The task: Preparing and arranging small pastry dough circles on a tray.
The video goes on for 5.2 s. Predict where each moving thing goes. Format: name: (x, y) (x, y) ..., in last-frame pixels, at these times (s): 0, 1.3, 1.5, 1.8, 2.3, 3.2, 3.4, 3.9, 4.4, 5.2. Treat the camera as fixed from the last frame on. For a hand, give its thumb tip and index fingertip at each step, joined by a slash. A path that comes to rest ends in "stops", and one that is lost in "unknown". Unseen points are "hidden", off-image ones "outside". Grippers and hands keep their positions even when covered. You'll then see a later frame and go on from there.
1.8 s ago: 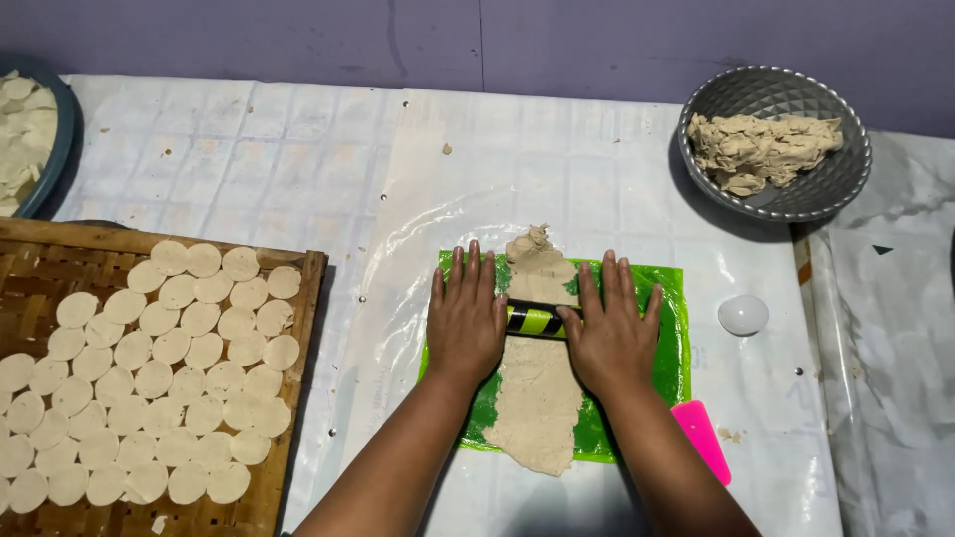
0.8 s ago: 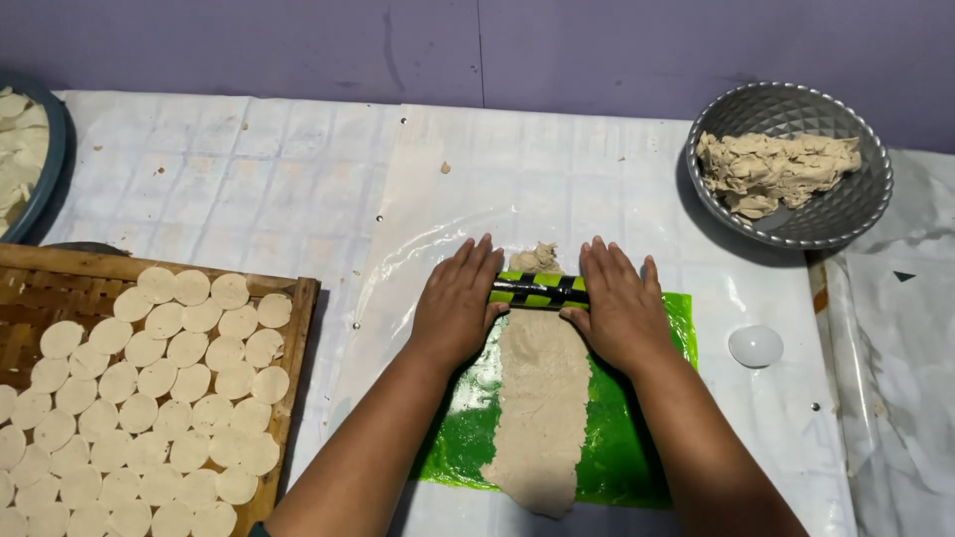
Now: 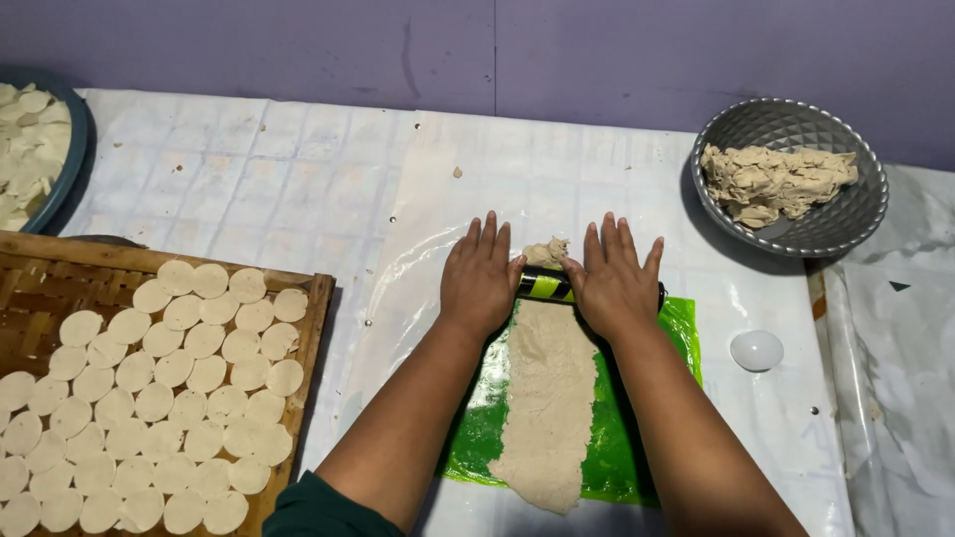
green and black striped rolling pin: (561, 286) (572, 359) (573, 348) (558, 350) (572, 350) (545, 342) (570, 338) (641, 354) (646, 362) (511, 407)
pink spatula: hidden (728, 444) (673, 340) (587, 276) (655, 314) stops
small lumpy piece of dough: (546, 254) (546, 254) (546, 254) (546, 254) (562, 263) (443, 371) (471, 414) hidden hidden (486, 455)
left hand: (521, 256)/(502, 224) (513, 308)/(512, 276) (504, 302)/(501, 269) (502, 304)/(496, 269) (553, 258)/(554, 215) (446, 367)/(433, 343) (489, 415)/(464, 393) (537, 339)/(514, 290) (545, 349)/(511, 298) (466, 373)/(453, 328)
right hand: (568, 259)/(591, 227) (729, 455)/(729, 438) (645, 334)/(643, 318) (565, 277)/(564, 274) (634, 305)/(637, 297) (585, 398)/(590, 345) (599, 409)/(621, 357) (658, 439)/(690, 391) (658, 447)/(695, 405) (547, 387)/(570, 352)

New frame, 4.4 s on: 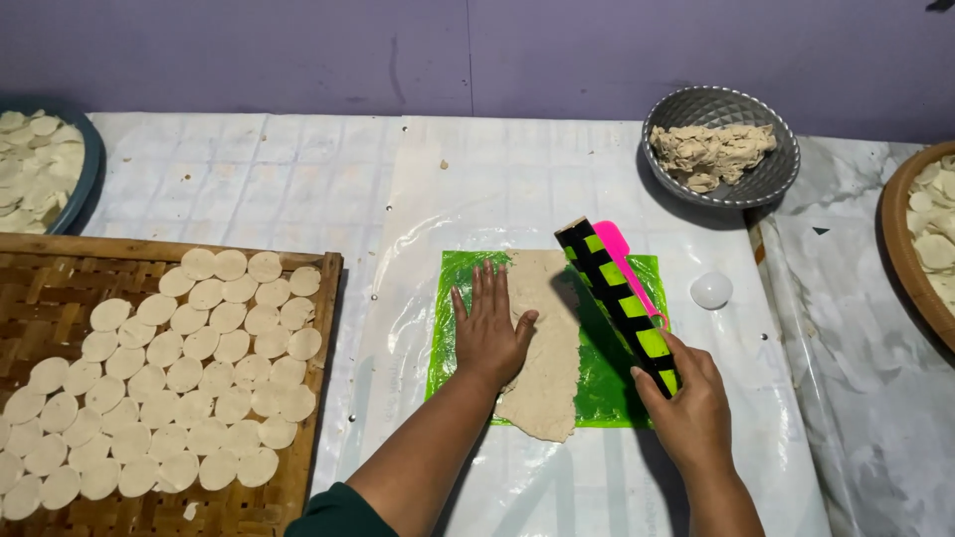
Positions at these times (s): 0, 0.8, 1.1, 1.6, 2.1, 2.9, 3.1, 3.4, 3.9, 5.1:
green and black striped rolling pin: (619, 309) (506, 369) (503, 382) (493, 341) (499, 359) (502, 364) (502, 344) (503, 333) (502, 347) (505, 387)
left hand: (531, 308)/(497, 268) (463, 335)/(447, 299) (468, 351)/(450, 311) (466, 275)/(444, 242) (471, 325)/(451, 285) (458, 337)/(449, 300) (456, 301)/(444, 264) (457, 277)/(440, 239) (453, 332)/(440, 286) (447, 358)/(440, 312)
right hand: (638, 373)/(663, 333) (537, 341)/(553, 311) (541, 361)/(554, 322) (528, 280)/(544, 248) (533, 328)/(549, 300) (534, 332)/(545, 295) (529, 294)/(540, 261) (525, 265)/(544, 234) (533, 317)/(549, 280) (550, 345)/(554, 315)

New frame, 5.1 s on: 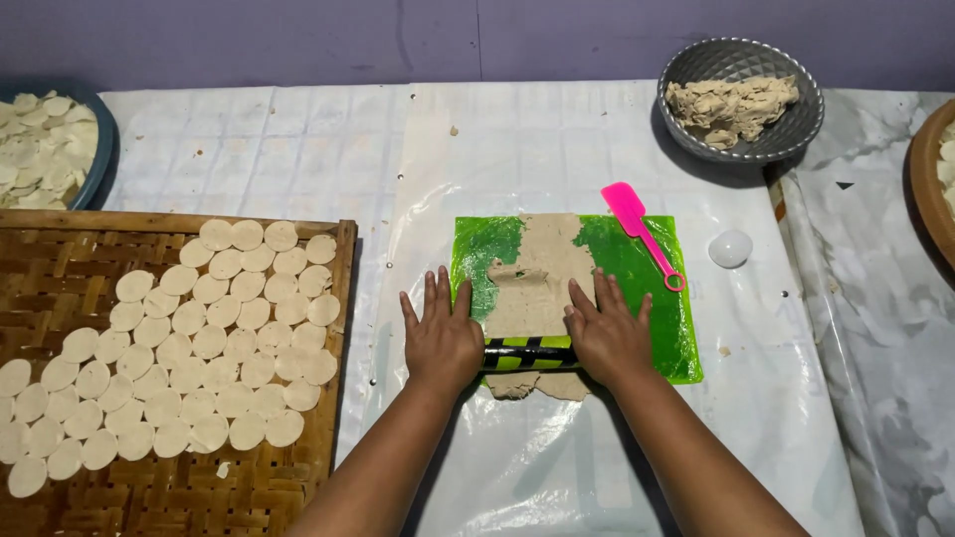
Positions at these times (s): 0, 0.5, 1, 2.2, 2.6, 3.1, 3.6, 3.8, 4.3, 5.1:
green and black striped rolling pin: (525, 354) (528, 401) (526, 337) (529, 281) (525, 309) (526, 301) (530, 269) (528, 277) (520, 310) (511, 317)
left hand: (468, 323)/(461, 280) (488, 406)/(472, 361) (489, 351)/(487, 309) (492, 238)/(467, 204) (492, 297)/(469, 265) (491, 276)/(475, 245) (493, 222)/(474, 193) (491, 237)/(473, 205) (493, 268)/(487, 249) (522, 287)/(518, 271)
right hand: (570, 311)/(573, 283) (572, 411)/(584, 358) (567, 358)/(595, 306) (564, 233)/(576, 202) (565, 295)/(585, 259) (563, 275)/(575, 243) (553, 216)/(567, 185) (552, 232)/(564, 196) (544, 333)/(559, 286) (540, 340)/(546, 293)

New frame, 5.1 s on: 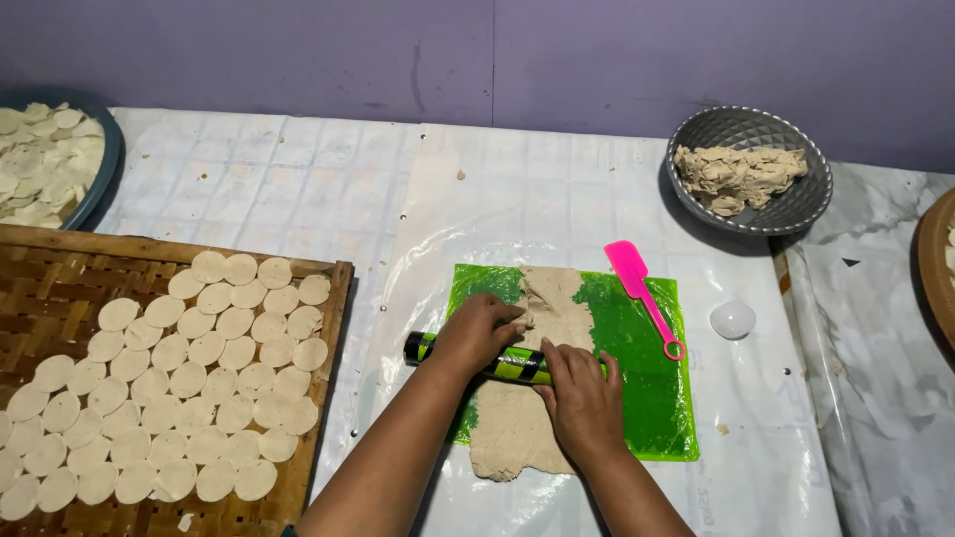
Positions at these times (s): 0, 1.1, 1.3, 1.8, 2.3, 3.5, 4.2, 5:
green and black striped rolling pin: (507, 362) (516, 312) (517, 300) (519, 297) (521, 338) (538, 312) (531, 346) (530, 277)
left hand: (521, 332)/(518, 314) (485, 277)/(476, 255) (484, 252)/(473, 227) (486, 246)/(463, 214) (500, 349)/(481, 304) (501, 264)/(483, 229) (495, 337)/(480, 297) (489, 219)/(470, 193)
right hand: (537, 388)/(545, 340) (538, 303)/(557, 268) (540, 265)/(547, 237) (535, 262)/(552, 229) (553, 360)/(557, 306) (564, 264)/(583, 231) (555, 349)/(585, 302) (550, 207)/(568, 189)

